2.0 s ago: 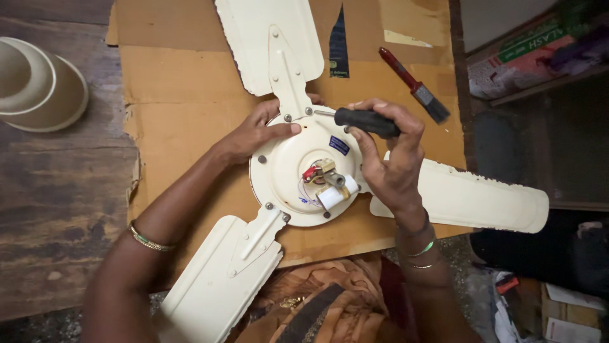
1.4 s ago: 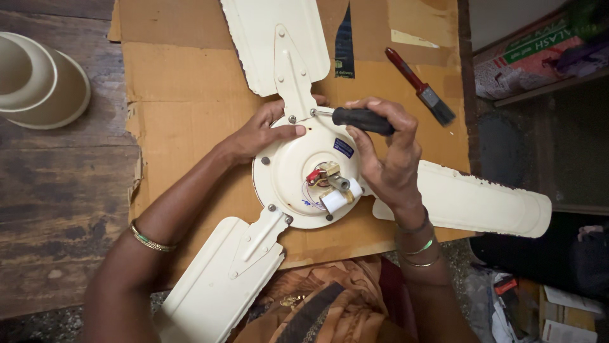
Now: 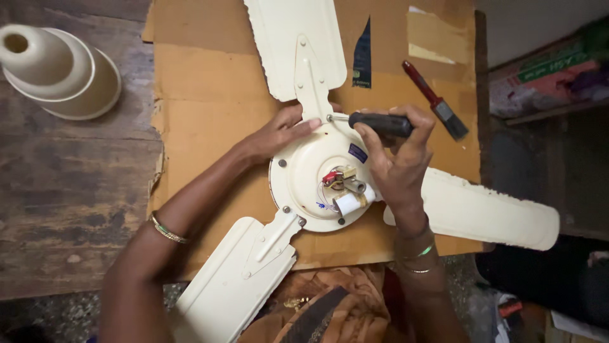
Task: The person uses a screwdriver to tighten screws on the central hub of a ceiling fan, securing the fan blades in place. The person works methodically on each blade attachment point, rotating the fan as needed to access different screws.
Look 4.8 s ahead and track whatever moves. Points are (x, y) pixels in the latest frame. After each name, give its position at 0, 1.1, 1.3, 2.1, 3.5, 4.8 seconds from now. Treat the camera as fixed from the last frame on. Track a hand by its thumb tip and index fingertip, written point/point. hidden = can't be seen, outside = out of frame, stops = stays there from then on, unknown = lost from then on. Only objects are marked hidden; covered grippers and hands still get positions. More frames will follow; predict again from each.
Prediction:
black-handled screwdriver: (372, 123) (341, 133) (335, 135) (332, 137) (320, 214) (317, 215)
left hand: (321, 125)/(338, 110) (295, 91)/(322, 96) (296, 93)/(327, 100) (299, 99)/(332, 115) (297, 140)/(304, 121) (298, 140)/(305, 123)
right hand: (363, 126)/(398, 113) (334, 141)/(350, 111) (336, 147)/(341, 116) (326, 144)/(344, 125) (316, 225)/(334, 209) (315, 228)/(333, 212)

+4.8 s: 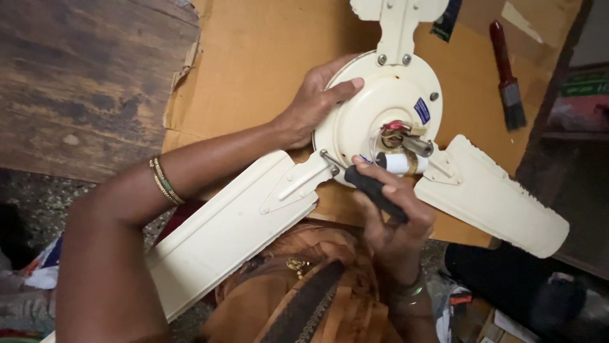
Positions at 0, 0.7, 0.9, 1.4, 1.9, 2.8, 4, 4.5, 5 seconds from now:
black-handled screwdriver: (366, 186) (380, 200) (371, 201) (376, 207) (493, 235) (479, 209) (483, 203) (472, 208) (471, 207)
cream three-blade ceiling fan: (379, 122) (380, 115) (378, 114) (381, 113) (391, 124) (389, 124) (390, 119) (390, 121) (383, 123)
left hand: (363, 81)/(373, 59) (361, 77)/(374, 53) (361, 76)/(373, 52) (362, 75)/(374, 50) (379, 81)/(388, 53) (383, 80)/(395, 70) (384, 76)/(398, 66) (382, 82)/(397, 67) (377, 80)/(390, 66)
right hand: (354, 197)/(392, 192) (369, 204)/(406, 202) (367, 214)/(388, 210) (362, 207)/(399, 210) (487, 233)/(527, 251) (467, 207)/(517, 216) (464, 201)/(529, 210) (460, 206)/(501, 223) (457, 208)/(495, 217)

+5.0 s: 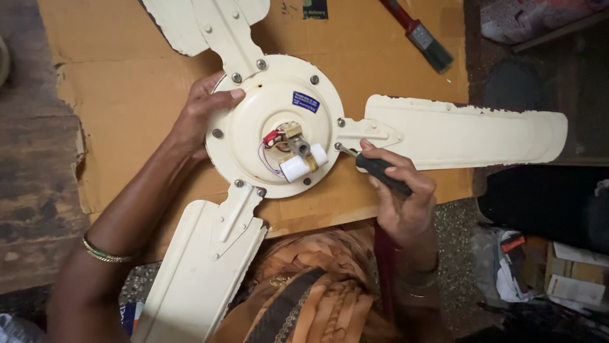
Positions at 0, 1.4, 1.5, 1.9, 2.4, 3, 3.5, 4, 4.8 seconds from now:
black-handled screwdriver: (375, 169) (389, 140) (387, 139) (386, 139) (386, 139) (379, 139) (382, 137) (379, 135) (384, 131)
right hand: (371, 175)/(394, 169) (376, 144)/(415, 137) (374, 142)/(413, 135) (372, 143)/(410, 135) (371, 141)/(410, 131) (369, 146)/(402, 132) (367, 136)/(407, 128) (371, 139)/(398, 126) (372, 138)/(418, 110)

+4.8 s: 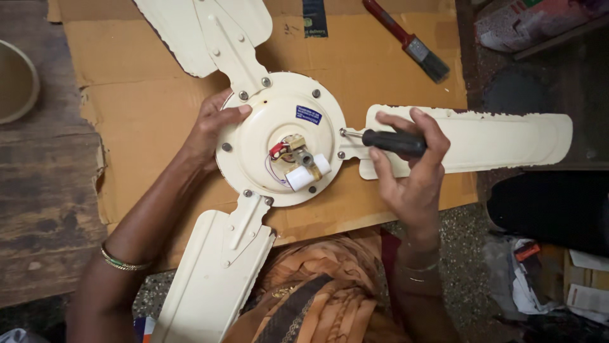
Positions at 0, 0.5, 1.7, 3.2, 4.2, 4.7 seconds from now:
black-handled screwdriver: (383, 140) (387, 146) (469, 181) hidden (469, 223) (278, 49)
cream three-blade ceiling fan: (282, 141) (282, 142) (300, 128) outside (256, 132) (264, 127)
left hand: (246, 112)/(262, 94) (246, 114)/(262, 96) (250, 134)/(237, 86) outside (190, 57)/(225, 62) (200, 49)/(238, 61)
right hand: (374, 148)/(413, 118) (381, 147)/(411, 140) (472, 179)/(496, 179) unknown

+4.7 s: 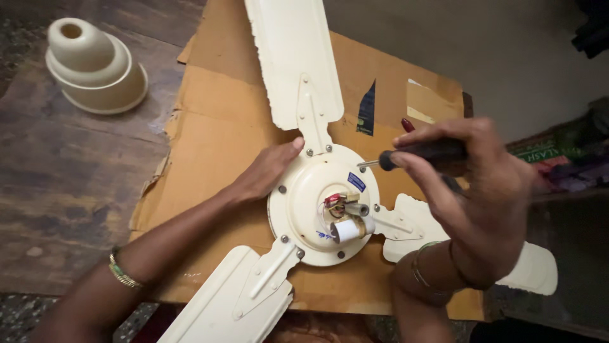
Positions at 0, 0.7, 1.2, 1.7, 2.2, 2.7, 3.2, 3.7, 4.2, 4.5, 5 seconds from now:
black-handled screwdriver: (417, 156) (378, 134) (374, 133) (373, 140) (369, 140) (363, 134) (364, 134) (367, 134) (369, 140) (371, 141) (356, 150)
left hand: (300, 140)/(310, 154) (305, 153)/(311, 156) (305, 155)/(311, 159) (304, 155)/(310, 158) (301, 155)/(305, 159) (299, 155)/(305, 157) (300, 155)/(305, 161) (301, 155)/(305, 159) (300, 156)/(304, 160) (298, 156)/(283, 149) (309, 161)/(310, 146)
right hand: (399, 153)/(429, 131) (357, 137)/(377, 120) (353, 134)/(376, 118) (360, 146)/(365, 120) (360, 147)/(367, 113) (343, 144)/(374, 124) (345, 142)/(366, 117) (351, 145)/(369, 115) (349, 147)/(368, 117) (359, 148)/(368, 119) (344, 160)/(356, 141)

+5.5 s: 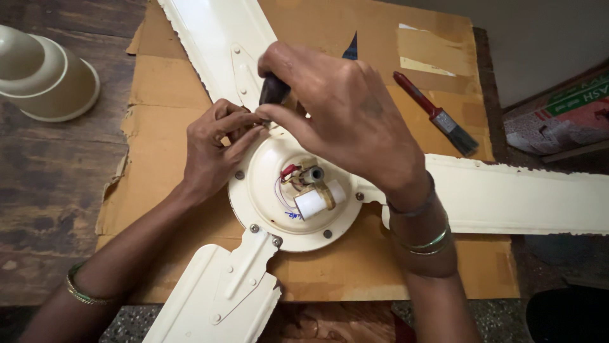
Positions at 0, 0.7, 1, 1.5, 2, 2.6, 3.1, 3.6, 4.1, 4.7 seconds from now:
black-handled screwdriver: (273, 91) (266, 102) (269, 97) (260, 105) (265, 97) (257, 93) (256, 103) (250, 106) (251, 118) (265, 103)
left hand: (262, 132)/(261, 119) (259, 131)/(258, 119) (259, 132)/(258, 119) (257, 130)/(257, 121) (256, 133)/(257, 121) (258, 133)/(258, 123) (255, 134)/(257, 125) (253, 136)/(250, 130) (251, 136)/(252, 128) (252, 134)/(253, 124)
right hand: (270, 115)/(273, 71) (266, 113)/(255, 73) (266, 115)/(267, 76) (259, 115)/(252, 83) (247, 115)/(257, 80) (249, 106)/(246, 65) (238, 106)/(228, 62) (246, 115)/(232, 71) (244, 128)/(226, 86) (248, 119)/(259, 84)

